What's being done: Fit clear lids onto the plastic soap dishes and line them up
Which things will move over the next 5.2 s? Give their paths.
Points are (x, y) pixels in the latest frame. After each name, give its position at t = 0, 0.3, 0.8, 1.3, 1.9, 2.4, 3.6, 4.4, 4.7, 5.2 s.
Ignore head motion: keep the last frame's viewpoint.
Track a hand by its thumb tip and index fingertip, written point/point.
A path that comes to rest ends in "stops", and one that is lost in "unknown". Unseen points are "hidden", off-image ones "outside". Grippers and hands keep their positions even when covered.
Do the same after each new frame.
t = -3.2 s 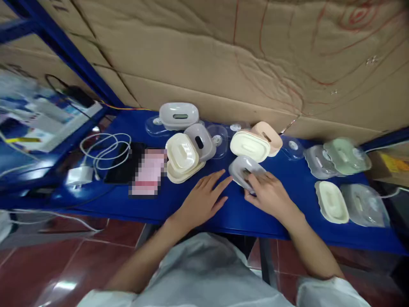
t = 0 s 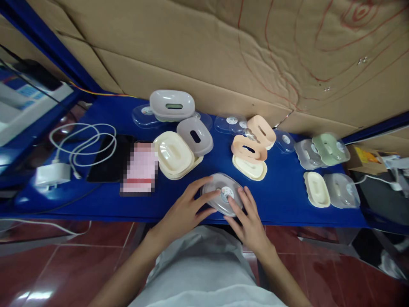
grey soap dish: (222, 194) (222, 194) (226, 197) (227, 203) (227, 202) (237, 208) (288, 150) stops
clear lid with sticker: (223, 193) (223, 192) (227, 196) (228, 202) (227, 201) (239, 206) (289, 148) stops
clear lid with sticker: (284, 142) (284, 142) (284, 142) (285, 143) (275, 162) (260, 168) stops
cream oval tray: (317, 188) (317, 188) (317, 188) (317, 188) (317, 188) (317, 188) (306, 189) (217, 213) (230, 206) (201, 212)
peach soap dish: (249, 148) (249, 148) (249, 148) (249, 148) (249, 148) (249, 148) (249, 148) (236, 146) (264, 184) (257, 206)
cream oval tray: (250, 167) (250, 167) (250, 167) (250, 167) (250, 167) (250, 167) (222, 176) (228, 156) stops
left hand: (213, 207)/(219, 193) (211, 205)/(215, 193) (214, 211)/(226, 195) (212, 215)/(223, 194) (213, 217)/(223, 197) (226, 226)/(229, 200) (214, 199)/(225, 196) (199, 230)/(215, 228) (216, 221)/(225, 219) (191, 229)/(200, 227)
right hand: (229, 217)/(228, 200) (227, 216)/(225, 201) (234, 222)/(232, 205) (282, 151)/(282, 146) (271, 169)/(271, 159) (240, 233)/(243, 209) (302, 203)/(303, 198) (246, 161)/(243, 160) (288, 196)/(282, 195) (291, 204)/(279, 194)

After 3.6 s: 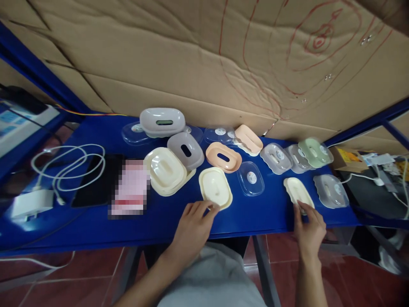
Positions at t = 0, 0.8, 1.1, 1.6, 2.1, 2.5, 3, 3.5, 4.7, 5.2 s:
clear lid with sticker: (251, 178) (251, 178) (251, 178) (251, 178) (251, 178) (251, 178) (248, 185) (217, 209) (229, 208) (272, 166)
cream oval tray: (298, 194) (213, 226) (226, 218) (197, 228) (214, 210) hidden hidden hidden hidden hidden
peach soap dish: (224, 157) (227, 157) (258, 192) (253, 215) (256, 209) (212, 210) (219, 210) (217, 211) (228, 210) (271, 167)
cream oval tray: (215, 188) (220, 168) stops
left hand: (210, 213)/(220, 208) (196, 248)/(211, 244) (213, 235)/(222, 232) (186, 248)/(196, 244) (199, 228)/(214, 223) (197, 227)/(205, 219) (206, 226)/(210, 216) (203, 224)/(209, 204) (215, 224)/(216, 198) (220, 208)/(225, 194)
right hand: (296, 208)/(297, 202) (238, 171)/(235, 170) (281, 203)/(275, 202) (285, 210)/(274, 200) (255, 227)/(253, 214) (216, 232)/(207, 220) (257, 201)/(261, 190) (229, 227)/(219, 220) (231, 230)/(227, 206) (263, 169)/(272, 152)

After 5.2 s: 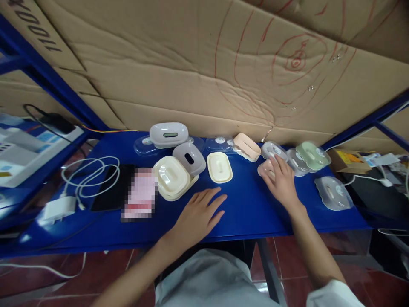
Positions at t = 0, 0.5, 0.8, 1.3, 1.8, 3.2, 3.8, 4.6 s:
cream oval tray: (219, 167) (226, 175) (222, 172) (225, 177) hidden hidden hidden hidden
peach soap dish: (247, 146) (240, 149) (234, 153) (228, 163) (221, 172) (220, 169) (218, 171) (237, 154)
clear lid with sticker: (218, 143) (218, 143) (218, 143) (218, 143) (218, 143) (221, 167) (220, 168) (239, 152)
left hand: (221, 210)/(226, 197) (222, 195)/(224, 191) (214, 176)/(214, 167) (218, 190)/(218, 187) (214, 185)/(218, 183) (212, 181)/(219, 170) (212, 184)/(218, 173) (217, 182)/(223, 171)
right hand: (261, 172)/(268, 156) (245, 165)/(245, 156) (241, 170)/(238, 159) (239, 174)/(234, 168) (232, 183)/(224, 178) (230, 183)/(223, 166) (231, 182)/(220, 173) (243, 170)/(244, 150)

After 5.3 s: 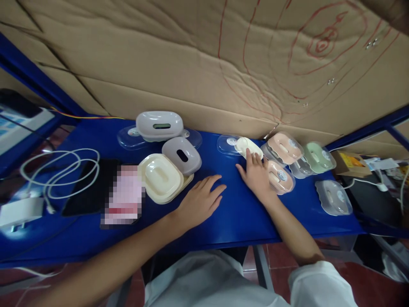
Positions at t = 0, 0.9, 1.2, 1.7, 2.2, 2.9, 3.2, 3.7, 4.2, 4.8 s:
cream oval tray: (249, 149) (224, 180) (230, 189) (241, 193) (235, 199) hidden hidden hidden hidden hidden
grey soap dish: (182, 155) (190, 159) (218, 171) (231, 173) (229, 183) (219, 177) (219, 177) (216, 173) (215, 171) (238, 152)
clear lid with sticker: (229, 145) (229, 145) (229, 145) (229, 145) (229, 145) (229, 145) (226, 153) (231, 152) (214, 168) (238, 150)
left hand: (219, 195)/(225, 187) (198, 179)/(215, 167) (217, 198)/(237, 194) (217, 199)/(232, 194) (222, 195)/(224, 191) (214, 189)/(217, 187) (212, 188)/(216, 185) (211, 184)/(215, 175) (210, 182)/(211, 171) (201, 174)/(199, 163)
right hand: (240, 163)/(247, 149) (226, 181)/(219, 173) (234, 170)/(233, 158) (233, 176)/(232, 161) (242, 179)/(240, 162) (234, 169)/(228, 154) (234, 167)/(231, 157) (242, 164)/(239, 152) (226, 184)/(219, 170) (236, 170)/(236, 153)

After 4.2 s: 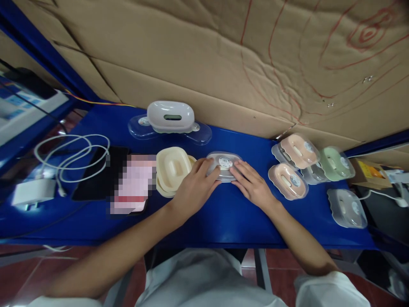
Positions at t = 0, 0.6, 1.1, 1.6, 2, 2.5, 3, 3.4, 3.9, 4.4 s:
grey soap dish: (224, 168) (248, 150) (260, 146) stops
clear lid with sticker: (224, 165) (249, 148) (262, 144) stops
cream oval tray: (173, 168) (171, 165) (241, 163) (236, 169) (233, 179) hidden hidden hidden hidden hidden
cream oval tray: (173, 188) (173, 188) (185, 171) (194, 176) stops
grey soap dish: (171, 115) (171, 115) (171, 115) (171, 116) (191, 118) (233, 172) (237, 170) (234, 169) (235, 168) (237, 173)
clear lid with sticker: (199, 133) (199, 133) (199, 133) (199, 133) (199, 133) (199, 133) (199, 133) (199, 133) (191, 134) (185, 127)
left hand: (218, 179)/(220, 169) (210, 171)/(209, 159) (209, 173)/(213, 166) (182, 145)/(186, 126) (189, 133)/(195, 130) (225, 185)/(231, 180) (225, 181)/(234, 177) (197, 152)/(214, 147) (187, 144)/(194, 127) (178, 127)/(173, 117)
right hand: (234, 183)/(229, 168) (246, 170)/(247, 151) (232, 184)/(225, 174) (232, 185)/(225, 175) (238, 187)/(235, 168) (236, 190)/(231, 176) (242, 185)/(238, 174) (241, 185)/(236, 172) (241, 185)/(235, 171) (241, 187)/(237, 166)

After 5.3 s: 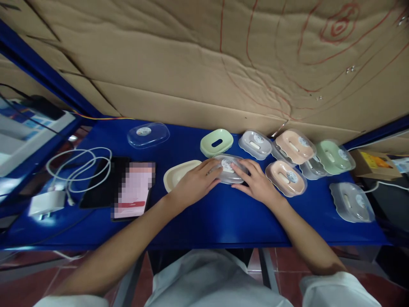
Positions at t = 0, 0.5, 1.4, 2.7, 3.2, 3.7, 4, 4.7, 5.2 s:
grey soap dish: (228, 170) (229, 168) (230, 148) (230, 148) (230, 148) (230, 148) (230, 148) (228, 149) (225, 154)
green soap dish: (217, 142) (217, 142) (192, 153) (214, 188) (216, 183) (207, 174) (206, 174) (189, 157) (191, 155)
clear lid with sticker: (227, 166) (228, 164) (230, 145) (230, 145) (230, 145) (230, 145) (230, 145) (228, 145) (224, 137)
clear lid with sticker: (148, 135) (148, 135) (148, 135) (164, 139) (215, 176) (212, 172) (211, 171) (190, 148) (186, 139)
left hand: (219, 178)/(224, 170) (220, 177)/(224, 169) (193, 170)/(190, 158) (161, 148)/(163, 136) (209, 184)/(214, 178) (209, 188)/(212, 184) (207, 187)/(211, 186) (185, 149)/(184, 143) (195, 162)/(195, 157)
right hand: (233, 186)/(229, 164) (234, 182)/(231, 163) (228, 188)/(217, 178) (224, 196)/(214, 186) (224, 193)/(219, 175) (228, 190)/(219, 176) (228, 188)/(218, 175) (229, 156)/(229, 141) (220, 170)/(224, 160)

